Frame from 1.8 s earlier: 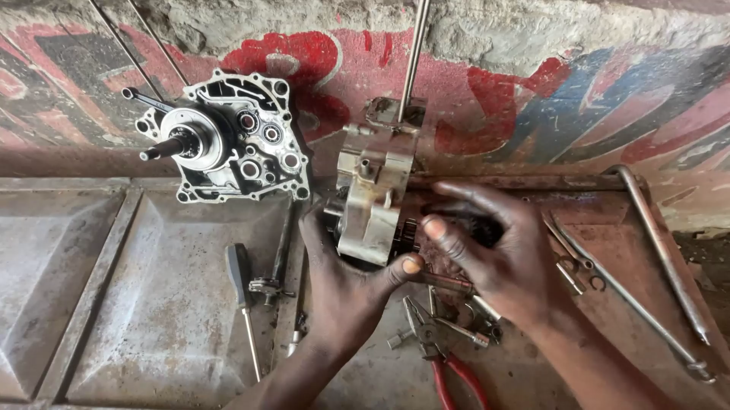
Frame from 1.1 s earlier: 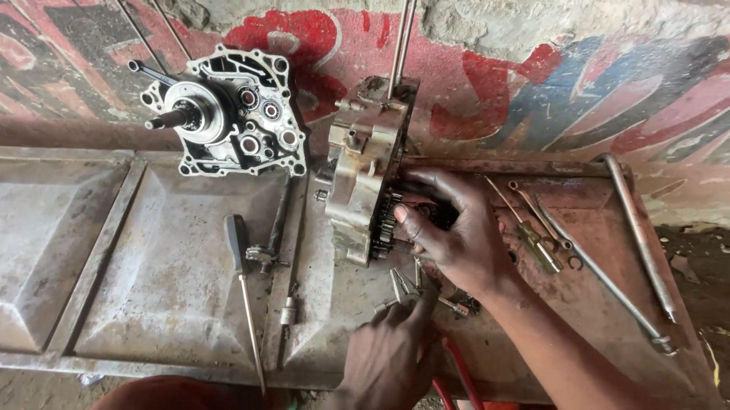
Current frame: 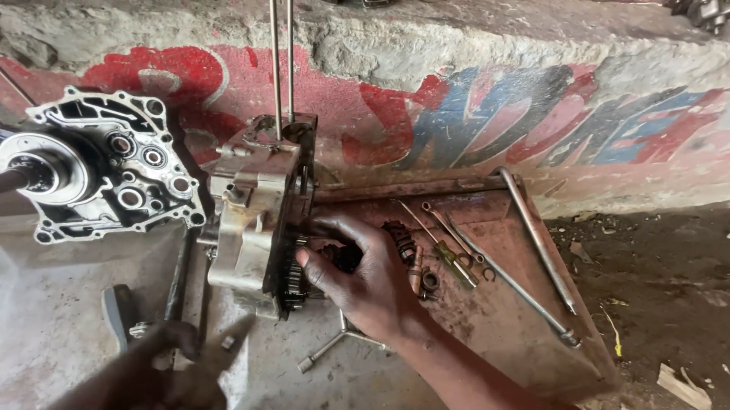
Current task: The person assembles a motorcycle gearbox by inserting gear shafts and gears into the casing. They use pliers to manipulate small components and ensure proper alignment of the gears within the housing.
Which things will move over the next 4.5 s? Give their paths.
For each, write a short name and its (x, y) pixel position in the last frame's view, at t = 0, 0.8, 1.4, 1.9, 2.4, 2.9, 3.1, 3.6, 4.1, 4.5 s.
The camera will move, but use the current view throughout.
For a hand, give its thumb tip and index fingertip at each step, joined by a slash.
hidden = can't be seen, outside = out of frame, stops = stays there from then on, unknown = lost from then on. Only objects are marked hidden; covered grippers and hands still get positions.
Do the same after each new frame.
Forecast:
red-handled pliers: (208, 367) (167, 288) (180, 301) (189, 301) (191, 304) (200, 303) (202, 303) (191, 294) (198, 312) (210, 319)
splined shaft with small gears: (342, 257) (334, 266) (343, 258) (349, 295) (352, 294) (355, 294) (353, 294) (360, 290) (363, 291) (367, 293)
gear shaft with large end gear: (299, 264) (290, 274) (298, 267) (308, 266) (310, 266) (315, 267) (316, 267) (322, 265) stops
left hand: (197, 353)/(273, 323) (195, 306)/(195, 294) (200, 324)/(210, 245) (210, 334)/(211, 252) (214, 334)/(209, 258) (220, 340)/(218, 268) (222, 339)/(220, 264) (209, 334)/(206, 260) (229, 349)/(203, 266) (232, 355)/(227, 274)
right hand: (298, 253)/(296, 226) (288, 261)/(285, 240) (304, 251)/(300, 248) (318, 271)/(321, 276) (324, 271)/(326, 266) (331, 262)/(342, 263) (328, 265)/(340, 265) (339, 257)/(351, 259) (341, 260)/(349, 259) (336, 258)/(343, 253)

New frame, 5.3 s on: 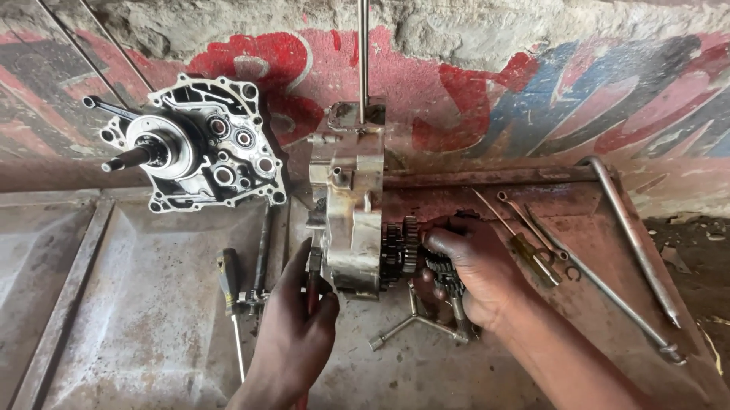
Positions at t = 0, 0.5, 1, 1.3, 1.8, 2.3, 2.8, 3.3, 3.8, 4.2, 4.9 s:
red-handled pliers: (311, 298) (297, 242) stops
splined shaft with small gears: (445, 273) (450, 272) (450, 273) (453, 273) (460, 271) (453, 283) (453, 286) (455, 281) stops
gear shaft with large end gear: (404, 245) (409, 246) (411, 246) (415, 244) (417, 246) (418, 242) (416, 244) (419, 246) stops
left hand: (328, 300)/(316, 238) (372, 294)/(325, 236) (393, 271)/(322, 237) (392, 271)/(329, 235) (394, 270)/(333, 235) (393, 271)/(333, 239) (391, 271)/(330, 242) (394, 273)/(329, 244) (393, 272)/(328, 245) (390, 271)/(324, 242) (394, 275)/(329, 232)
right hand: (419, 247)/(433, 239) (426, 245)/(432, 243) (428, 246)/(436, 243) (429, 242)/(436, 240) (435, 226)/(430, 231) (412, 257)/(394, 224) (411, 259)/(398, 226) (415, 252)/(399, 233) (421, 247)/(418, 242) (422, 240)/(417, 238) (427, 243)/(428, 252)

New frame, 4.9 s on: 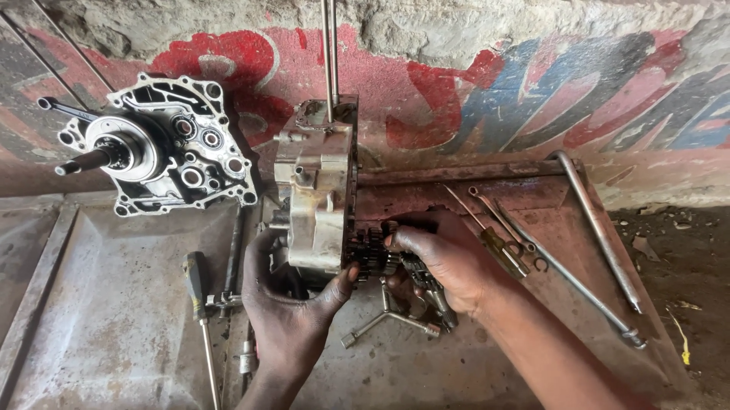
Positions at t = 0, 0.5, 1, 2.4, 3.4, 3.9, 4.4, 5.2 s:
grimy crankcase half with two long studs: (317, 194) (316, 194) (317, 194) (323, 203) stops
splined shaft with small gears: (422, 274) (422, 277) (441, 267) (558, 252) (501, 226) (361, 255) (355, 262) (357, 252)
gear shaft with large end gear: (379, 244) (379, 246) (389, 240) (488, 215) (476, 200) (490, 211) stops
left hand: (353, 271)/(289, 230) (356, 269)/(295, 234) (354, 271)/(293, 234) (308, 256)/(292, 242) (301, 252)/(293, 216) (286, 251)/(284, 206) (288, 241)/(289, 212) (293, 239)/(295, 224)
right hand: (390, 238)/(391, 247) (388, 238)/(399, 246) (408, 229)/(406, 239) (512, 201)/(534, 186) (465, 171)/(475, 185) (351, 242)/(328, 214) (348, 218)/(325, 222) (361, 266)/(330, 203)

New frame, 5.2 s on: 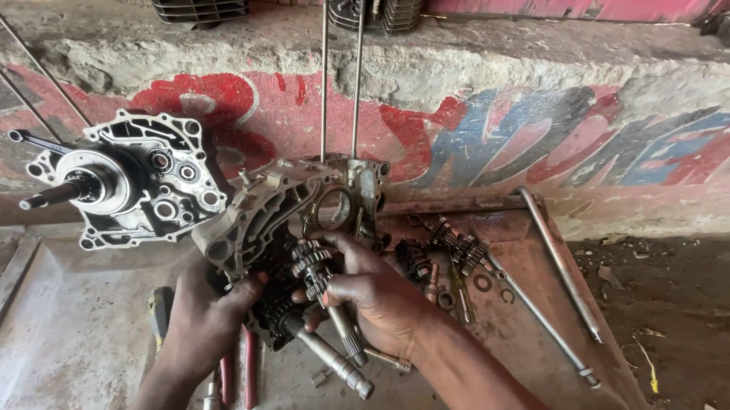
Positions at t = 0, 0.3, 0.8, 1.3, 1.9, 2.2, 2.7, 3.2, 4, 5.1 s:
splined shaft with small gears: (324, 287) (314, 286) (315, 284) (309, 275) (314, 271) (324, 272) (320, 274) (319, 275) (330, 283) (302, 272)
left hand: (261, 274)/(265, 258) (260, 273)/(264, 259) (260, 276)/(265, 259) (256, 284)/(258, 251) (253, 284)/(261, 255) (253, 281)/(263, 259) (255, 281)/(260, 259) (231, 255)/(233, 220) (228, 258)/(235, 214) (250, 268)/(220, 218)
right hand: (327, 301)/(300, 238) (309, 302)/(294, 239) (309, 293)/(306, 235) (305, 290)/(300, 237) (329, 294)/(311, 242) (361, 258)/(325, 231) (357, 257)/(314, 237) (344, 265)/(312, 240) (353, 254)/(314, 254) (294, 295)/(290, 248)

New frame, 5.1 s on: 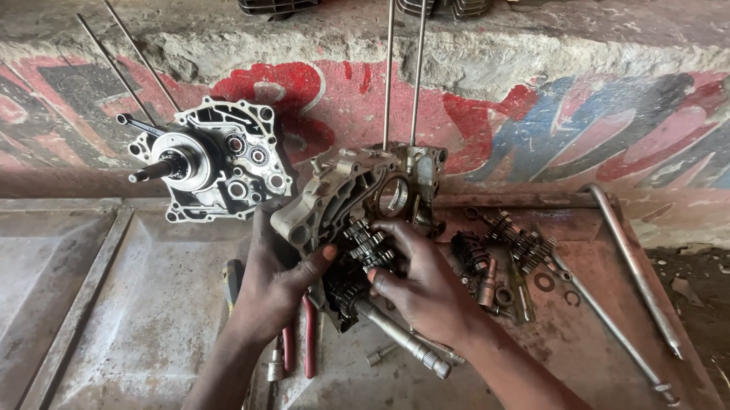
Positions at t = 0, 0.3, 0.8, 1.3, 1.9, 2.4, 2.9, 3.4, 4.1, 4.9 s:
splined shaft with small gears: (373, 253) (369, 250) (365, 249) (382, 235) (370, 232) (368, 233) (363, 231) (372, 236) (369, 227) (366, 220)
left hand: (331, 244)/(302, 197) (334, 251)/(304, 207) (338, 253)/(306, 206) (336, 253)/(305, 208) (335, 254)/(306, 211) (334, 254)/(306, 207) (334, 254)/(306, 218) (336, 255)/(307, 213) (299, 227)/(302, 195) (321, 204)/(305, 160)
right hand: (365, 274)/(361, 229) (352, 266)/(361, 221) (349, 264)/(359, 217) (392, 250)/(389, 220) (375, 252)/(377, 225) (375, 228)/(392, 236) (398, 250)/(367, 238) (375, 257)/(387, 236) (394, 260)/(395, 231) (426, 265)/(420, 235)

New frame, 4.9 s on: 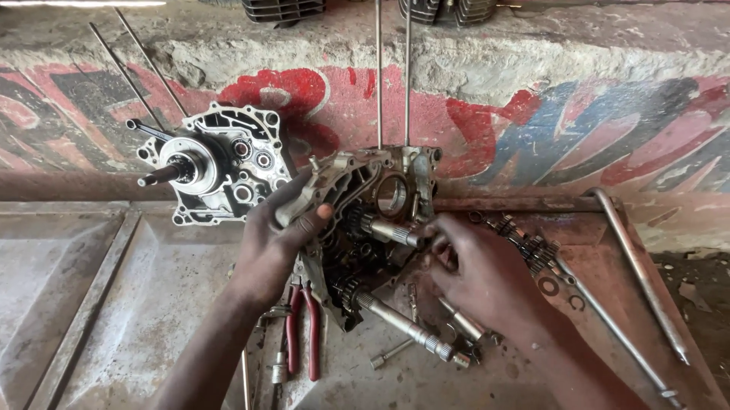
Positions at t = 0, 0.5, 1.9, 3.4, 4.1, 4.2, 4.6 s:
grimy crankcase half with two long studs: (360, 230) (343, 227) (357, 240) (353, 240) (350, 239) (353, 239) (379, 231)
splined shaft with small gears: (372, 225) (346, 210) (360, 224) (358, 223) (351, 224) (358, 221) (371, 212)
gear shaft with large end gear: (527, 244) (519, 243) (525, 199) (449, 245) (456, 236) (456, 233) (469, 233)
left hand: (328, 209)/(312, 166) (296, 209)/(280, 192) (283, 216)/(290, 197) (277, 211)/(304, 220) (313, 224)/(279, 211) (322, 218)/(302, 206) (309, 187)/(286, 205)
right hand: (431, 270)/(425, 239) (501, 228)/(514, 193) (550, 185)/(515, 157) (498, 189)/(453, 204) (508, 185)/(462, 203) (511, 182)/(465, 196) (532, 182)/(480, 194)

